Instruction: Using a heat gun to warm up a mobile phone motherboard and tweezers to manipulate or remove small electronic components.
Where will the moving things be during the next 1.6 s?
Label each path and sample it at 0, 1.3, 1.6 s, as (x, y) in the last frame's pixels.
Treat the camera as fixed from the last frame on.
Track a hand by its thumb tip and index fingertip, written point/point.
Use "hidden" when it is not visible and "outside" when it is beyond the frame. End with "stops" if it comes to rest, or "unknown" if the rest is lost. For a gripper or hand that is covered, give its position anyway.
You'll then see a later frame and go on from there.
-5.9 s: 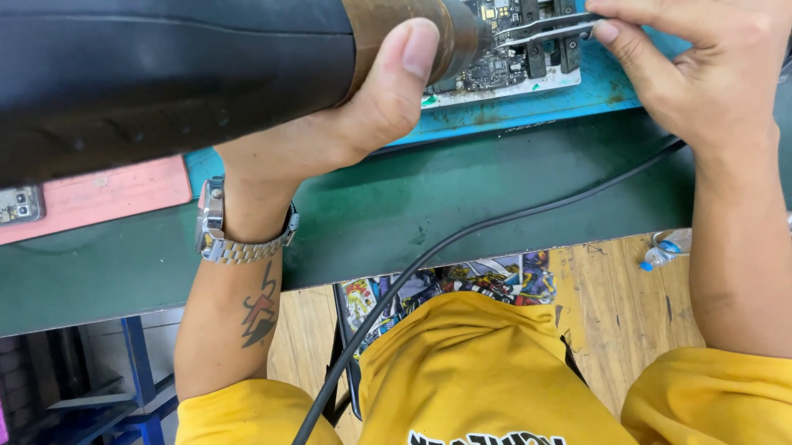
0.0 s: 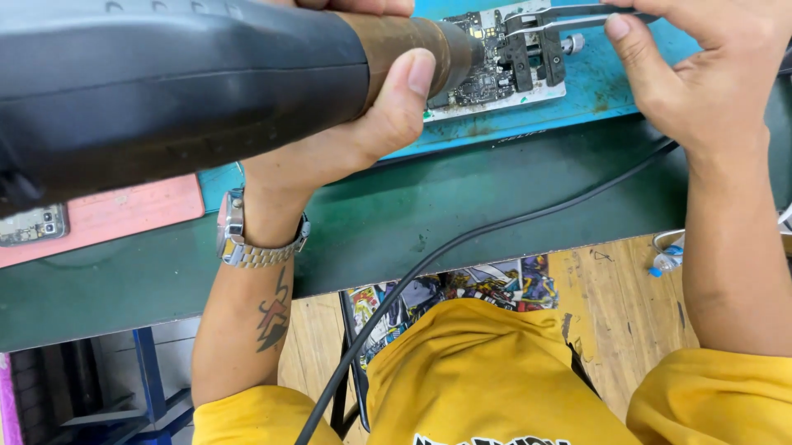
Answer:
black heat gun: (210, 87) (185, 80) (209, 87)
curved metal tweezers: (587, 16) (572, 29) (568, 38)
right hand: (618, 18)/(625, 1) (595, 30)/(600, 11) (587, 33)/(594, 20)

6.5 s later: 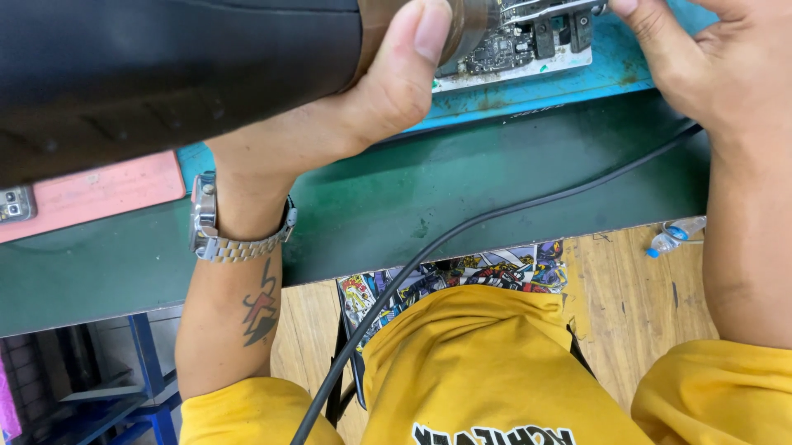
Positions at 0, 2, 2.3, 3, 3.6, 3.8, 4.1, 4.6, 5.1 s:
black heat gun: (179, 56) (176, 50) (174, 53) (167, 40) (163, 44) (156, 38) (146, 44) stops
left hand: (443, 3)/(366, 45) (445, 6)/(358, 45) (444, 7)/(351, 43) (438, 15)/(353, 62) (431, 10)/outside (429, 13)/outside (425, 15)/outside stops

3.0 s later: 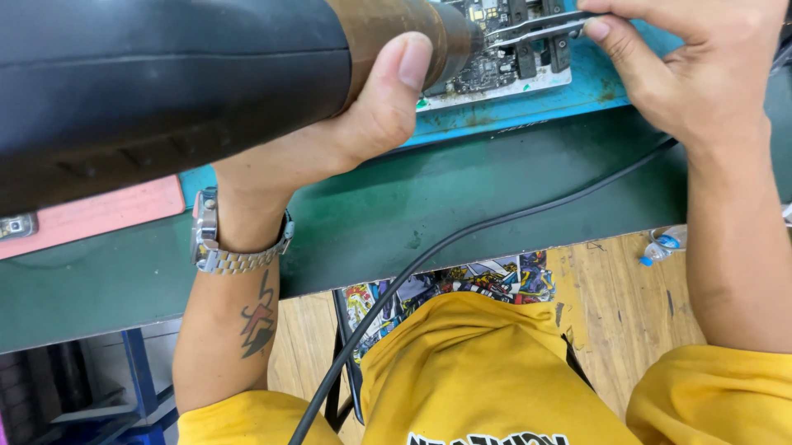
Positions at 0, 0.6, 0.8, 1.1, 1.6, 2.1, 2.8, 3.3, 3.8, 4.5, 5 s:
black heat gun: (173, 74) (171, 79) (165, 75) (157, 83) (161, 84) (157, 84) (161, 82) (172, 78) (181, 83) stops
left hand: (423, 48)/(346, 90) (414, 47)/outside (412, 50)/outside (407, 53)/outside (409, 51)/outside (409, 55)/outside (408, 56)/outside stops
right hand: (587, 13)/(595, 2) (585, 24)/(590, 6) (584, 21)/(590, 7) (582, 21)/(587, 9) (584, 25)/(587, 9) (586, 27)/(590, 7) (580, 22)/(585, 12) stops

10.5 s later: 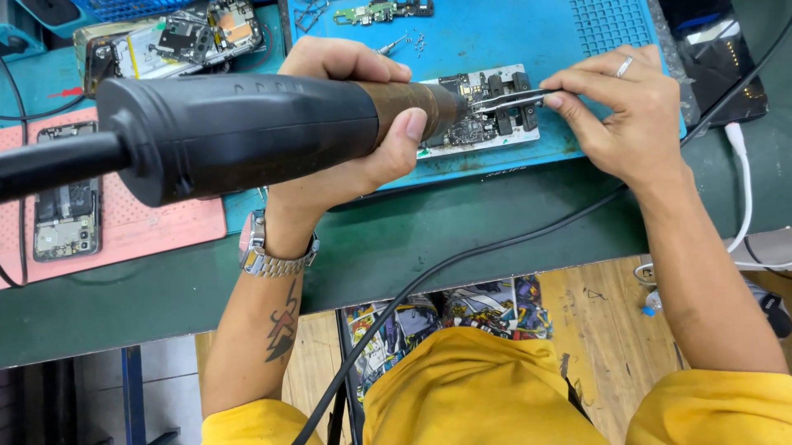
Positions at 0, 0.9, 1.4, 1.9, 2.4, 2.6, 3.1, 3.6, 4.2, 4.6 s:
curved metal tweezers: (528, 96) (682, 20) (578, 52) (542, 90) (535, 92) stops
right hand: (550, 93)/(548, 86) (702, 44)/(691, 24) (599, 61)/(591, 40) (568, 88)/(560, 72) (557, 89)/(558, 73) (555, 90)/(558, 78) stops

